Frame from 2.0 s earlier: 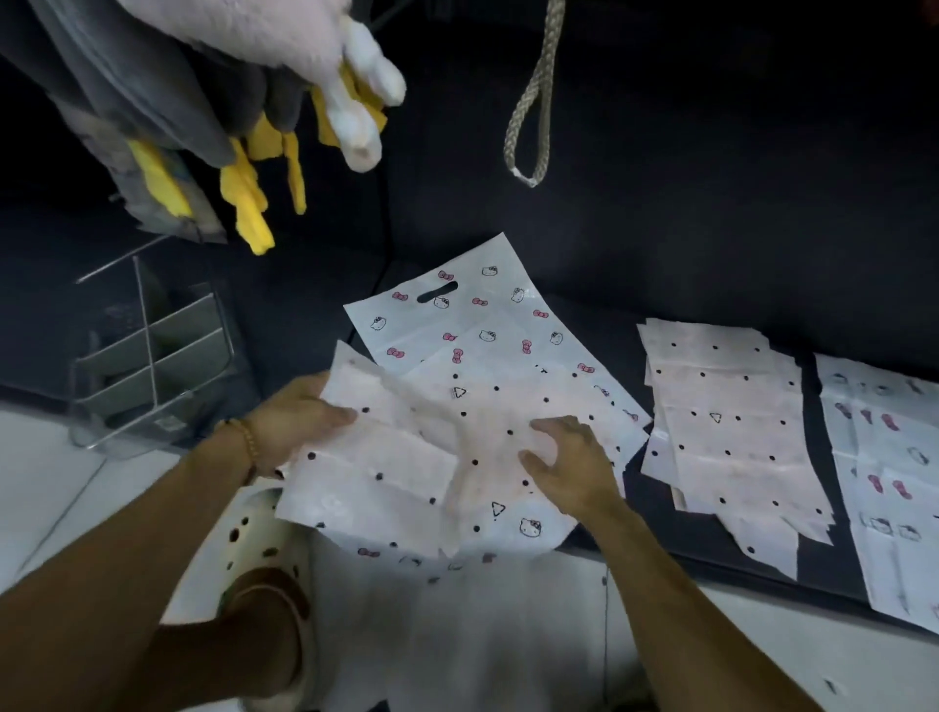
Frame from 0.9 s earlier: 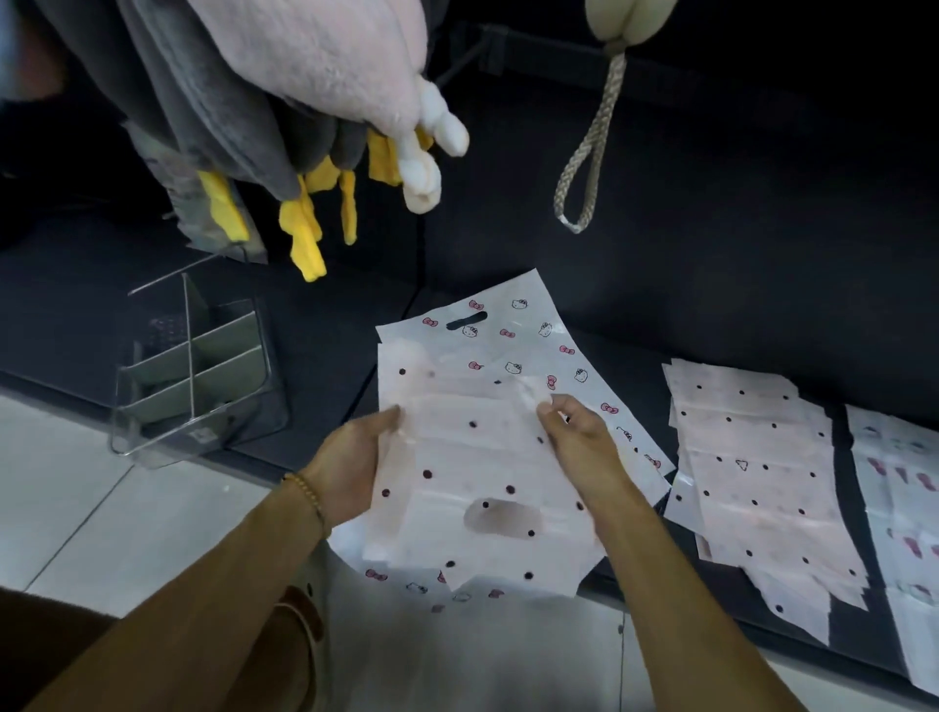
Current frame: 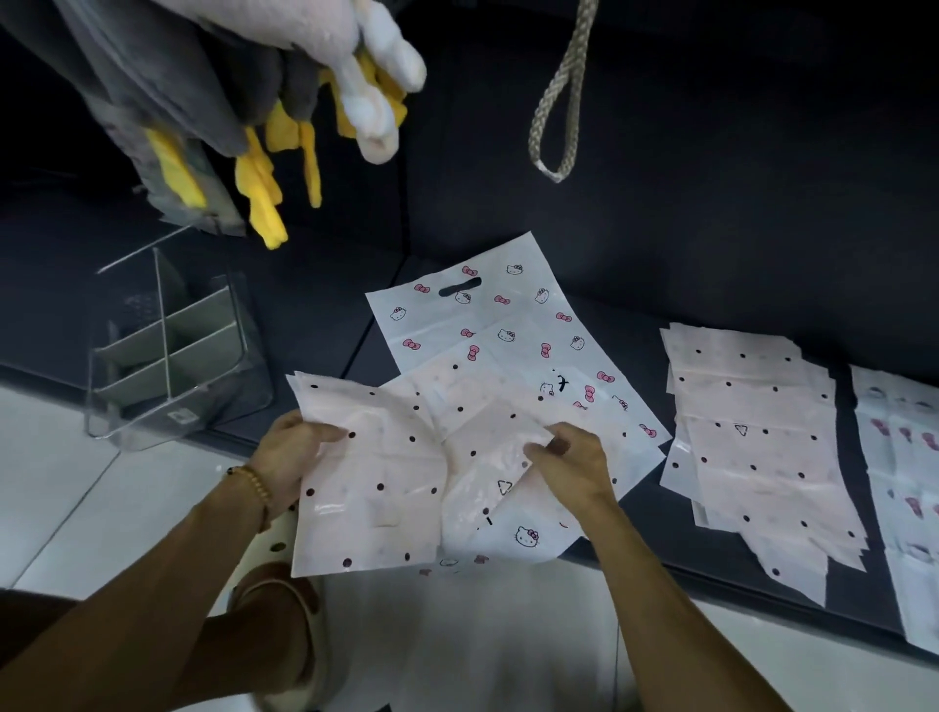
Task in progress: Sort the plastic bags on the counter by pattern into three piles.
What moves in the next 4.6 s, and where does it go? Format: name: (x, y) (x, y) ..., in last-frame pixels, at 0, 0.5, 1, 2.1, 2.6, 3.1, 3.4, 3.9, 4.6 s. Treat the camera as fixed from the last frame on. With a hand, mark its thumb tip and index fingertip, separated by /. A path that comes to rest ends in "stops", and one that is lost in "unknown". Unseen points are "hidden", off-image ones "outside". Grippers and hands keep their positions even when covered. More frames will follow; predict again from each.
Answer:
stack of small pink polka-dot bags: (370, 474) (393, 437) (384, 462) (427, 437) (363, 399) (305, 336) (295, 335) (281, 337) (281, 337)
white Hello Kitty bag: (491, 470) (491, 470) (491, 470) (491, 470) (491, 470) (491, 470) (491, 470) (471, 468) (433, 483)
white Hello Kitty bag: (491, 311) (491, 311) (491, 311) (491, 311) (491, 311) (491, 311) (491, 311) (491, 311) (520, 344)
left hand: (347, 437)/(351, 418) (363, 369)/(397, 388) (346, 438)/(344, 413) (386, 416)/(399, 391) (321, 383)/(299, 343) (241, 335)/(219, 314) (248, 340)/(235, 324) (440, 407)/(417, 366) (373, 407)/(376, 412)
right hand: (527, 444)/(530, 441) (415, 423)/(394, 410) (501, 483)/(508, 456) (479, 393)/(476, 407) (399, 378)/(390, 361) (332, 312)/(343, 301) (341, 314)/(351, 309) (549, 437)/(575, 419) (568, 394)/(592, 383)

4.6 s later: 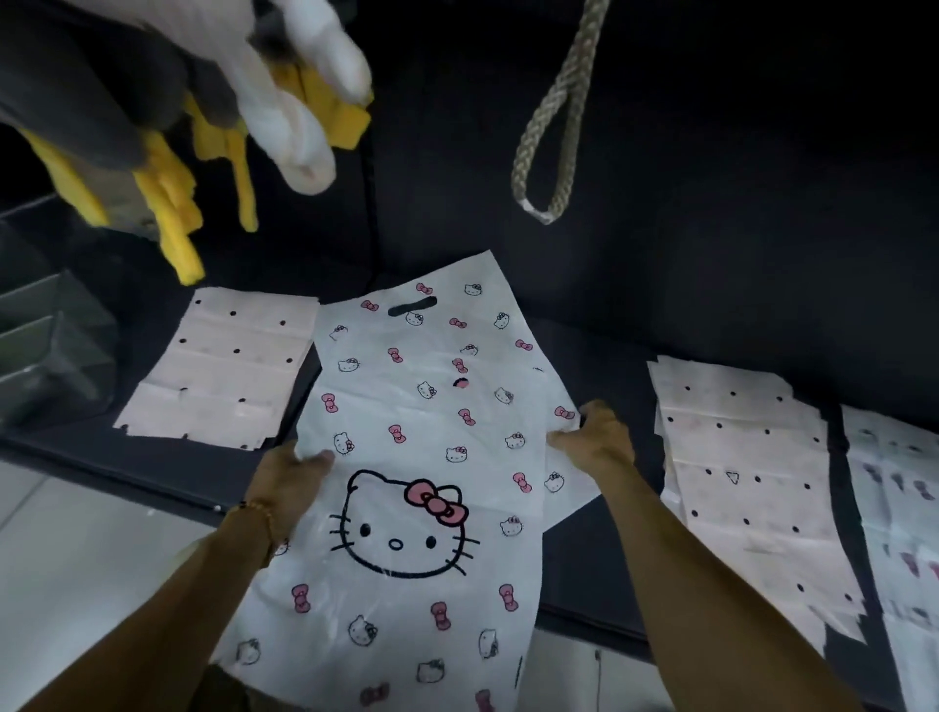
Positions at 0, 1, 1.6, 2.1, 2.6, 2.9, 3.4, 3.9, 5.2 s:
white Hello Kitty bag: (399, 529) (495, 492) (437, 474) (447, 524) (543, 498) (823, 602) (938, 598) hidden hidden
white Hello Kitty bag: (499, 374) (808, 432) (525, 540) (456, 559) (597, 547) outside outside outside hidden
left hand: (330, 451)/(332, 457) (421, 457)/(423, 459) (400, 428)/(435, 461) (360, 513)/(357, 475) (506, 482)/(518, 441) (832, 615)/(827, 542) (938, 591)/outside (928, 571)/(927, 566) (216, 399)/(153, 363)
right hand: (550, 436)/(576, 423) (929, 441)/(882, 424) (467, 556)/(459, 528) (549, 531)/(588, 521) (738, 526)/(741, 504) outside outside outside (282, 380)/(324, 368)

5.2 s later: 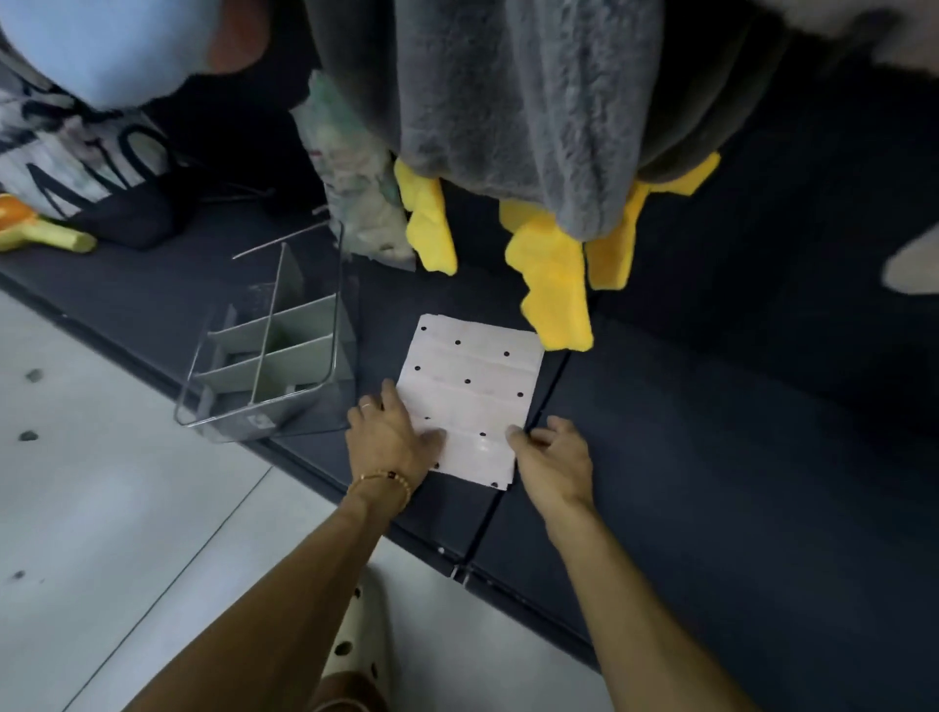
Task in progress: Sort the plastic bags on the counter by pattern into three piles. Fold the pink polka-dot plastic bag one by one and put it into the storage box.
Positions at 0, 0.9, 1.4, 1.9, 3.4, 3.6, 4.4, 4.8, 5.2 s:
stack of small pink polka-dot bags: (467, 399) (515, 426) (755, 506) (805, 533) (902, 605) stops
clear storage box with green dividers: (271, 348) (263, 350) (517, 389) (597, 384) (571, 361) stops
pink polka-dot plastic bag: hidden hidden hidden hidden (790, 580) (668, 567) (652, 576) (653, 581) (655, 585)
left hand: (438, 430)/(387, 385) (311, 409)/(337, 393) (652, 422)/(645, 431) (683, 503)/(679, 465) (712, 558)/(705, 579) (579, 558)/(578, 577) (602, 556)/(573, 570) (591, 553)/(583, 523) (611, 593)/(625, 539)
right hand: (512, 424)/(544, 413) (528, 454)/(533, 448) (785, 540)/(781, 536) (815, 590)/(846, 575) (796, 676)/(823, 611) (659, 653)/(647, 588) (734, 607)/(725, 602) (730, 611)/(727, 612) (703, 618)/(714, 581)

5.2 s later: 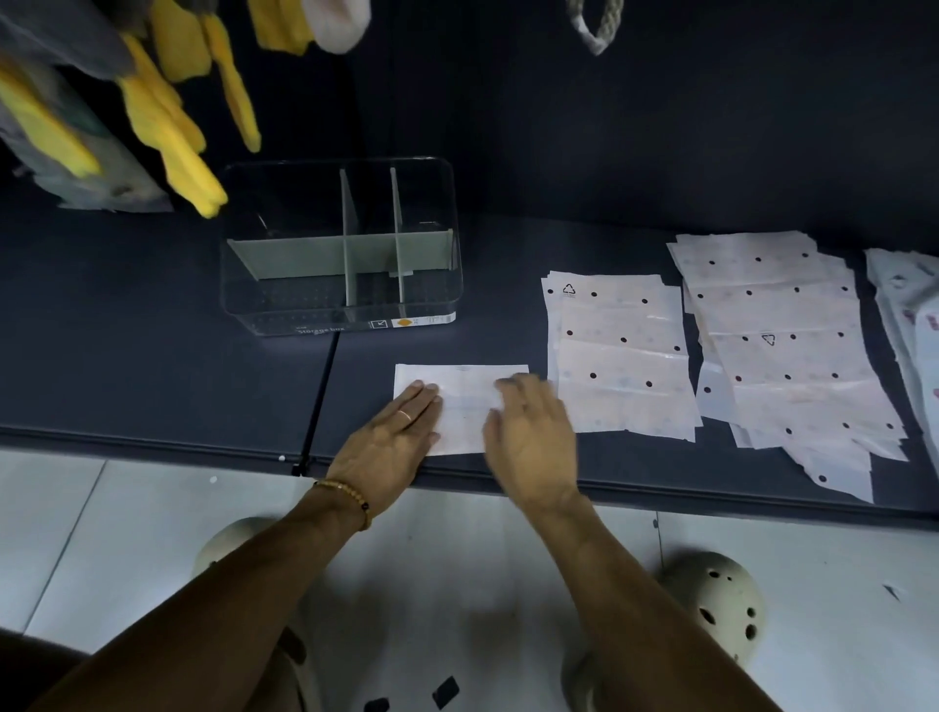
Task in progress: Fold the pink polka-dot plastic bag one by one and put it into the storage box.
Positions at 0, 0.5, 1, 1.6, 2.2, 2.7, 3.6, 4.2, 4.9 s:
pink polka-dot plastic bag: (462, 408) (464, 408) (463, 392) (458, 407) (461, 406) (453, 406) (445, 406) (441, 413) (462, 408)
left hand: (432, 429)/(436, 385) (426, 430)/(431, 385) (428, 418)/(437, 398) (403, 395)/(384, 414) (399, 422)/(418, 393) (403, 416)/(417, 379) (429, 438)/(425, 454) (430, 409)/(409, 407) (439, 425)/(435, 410)
right hand: (498, 415)/(501, 386) (523, 442)/(515, 399) (502, 427)/(503, 412) (506, 386)/(511, 394) (510, 389)/(515, 369) (463, 445)/(475, 386) (451, 448)/(443, 441) (465, 409)/(464, 415) (481, 443)/(490, 398)

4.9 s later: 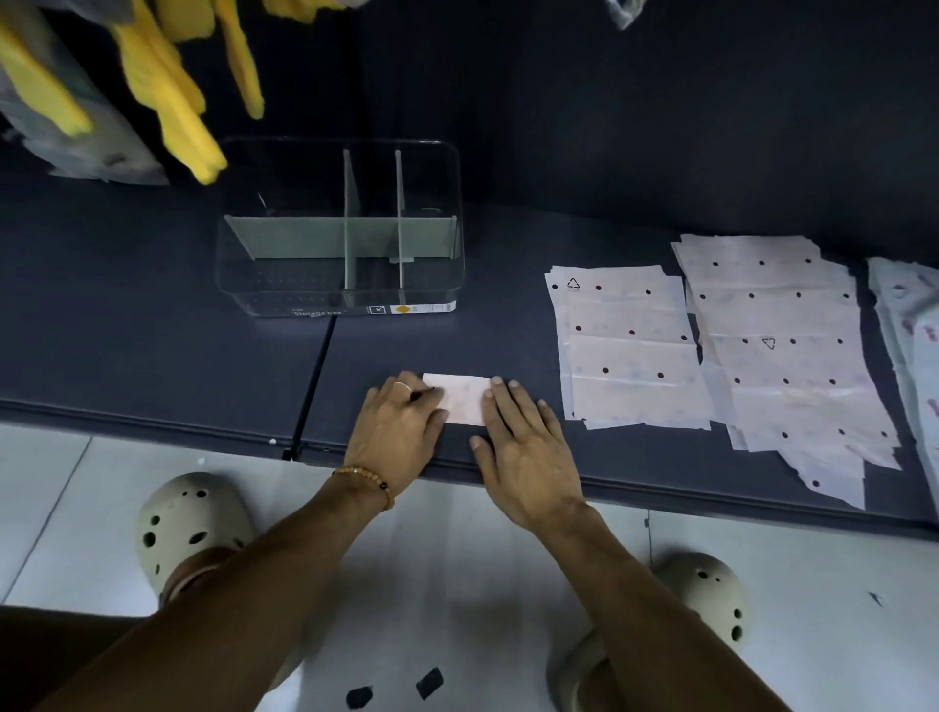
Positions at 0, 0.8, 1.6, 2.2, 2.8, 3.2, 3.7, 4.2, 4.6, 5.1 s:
clear storage box with green dividers: (342, 230) (342, 230) (342, 230) (346, 257) stops
pink polka-dot plastic bag: (458, 399) (459, 400) (407, 348) (395, 282) (366, 281) (368, 289) stops
pink polka-dot plastic bag: hidden hidden hidden hidden hidden (634, 347) (640, 354) (511, 402) (468, 417) (471, 412)
left hand: (434, 414)/(431, 400) (396, 375)/(403, 354) (357, 323)/(344, 309) (346, 323)/(354, 315) (360, 306)/(370, 295) (583, 381)/(586, 363) (612, 385)/(607, 387) (453, 439)/(483, 432) (425, 419)/(411, 436) (421, 396)/(404, 411)
right hand: (476, 434)/(487, 390) (472, 439)/(489, 386) (424, 337)/(411, 340) (398, 286)/(398, 292) (479, 297)/(460, 299) (648, 414)/(675, 382) (667, 416)/(664, 410) (529, 464)/(529, 423) (525, 414)/(534, 442) (537, 410)/(536, 420)

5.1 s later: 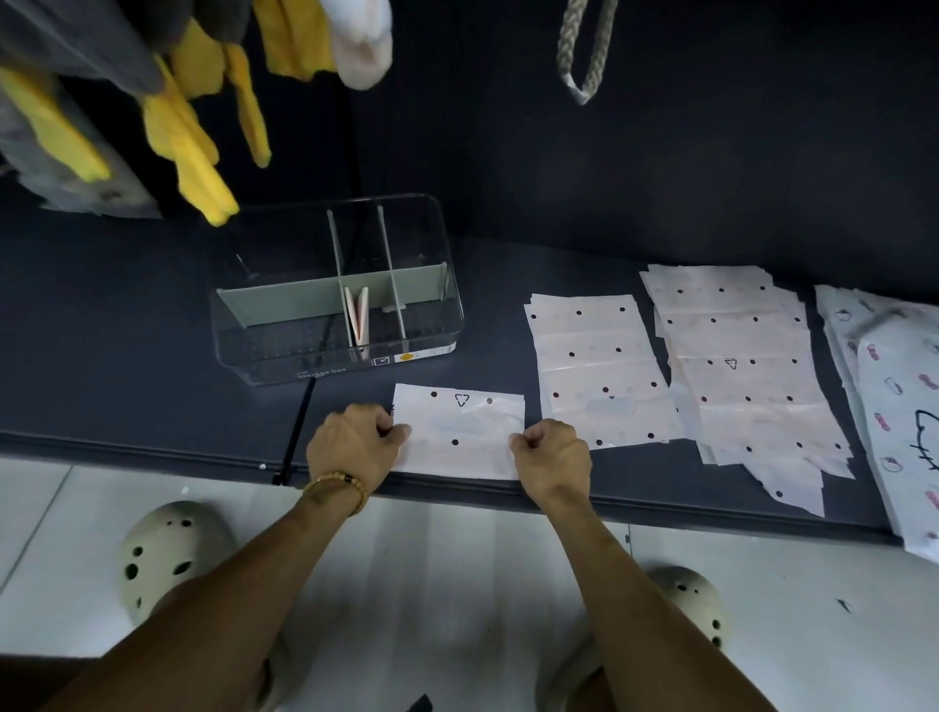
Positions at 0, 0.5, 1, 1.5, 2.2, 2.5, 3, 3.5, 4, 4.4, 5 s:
pink polka-dot plastic bag: (458, 433) (459, 431) (459, 429) (459, 431) (461, 418) (459, 426) (457, 427) (440, 424) (453, 426) (446, 444) (451, 425)
left hand: (409, 419)/(393, 434) (425, 454)/(432, 435) (420, 463)/(438, 421) (427, 457)/(434, 423) (432, 442)/(439, 420) (416, 406)/(411, 409) (400, 421)/(404, 398) (395, 449)/(410, 415) (397, 442)/(407, 409) (415, 515)/(394, 475) (447, 461)/(441, 459)
right hand: (520, 430)/(519, 441) (517, 425)/(524, 436) (435, 460)/(439, 412) (511, 484)/(504, 444) (510, 431)/(509, 436) (510, 414)/(516, 420) (504, 413)/(517, 421) (452, 434)/(455, 404) (484, 467)/(495, 409) (478, 466)/(477, 430) (466, 452)/(458, 451)

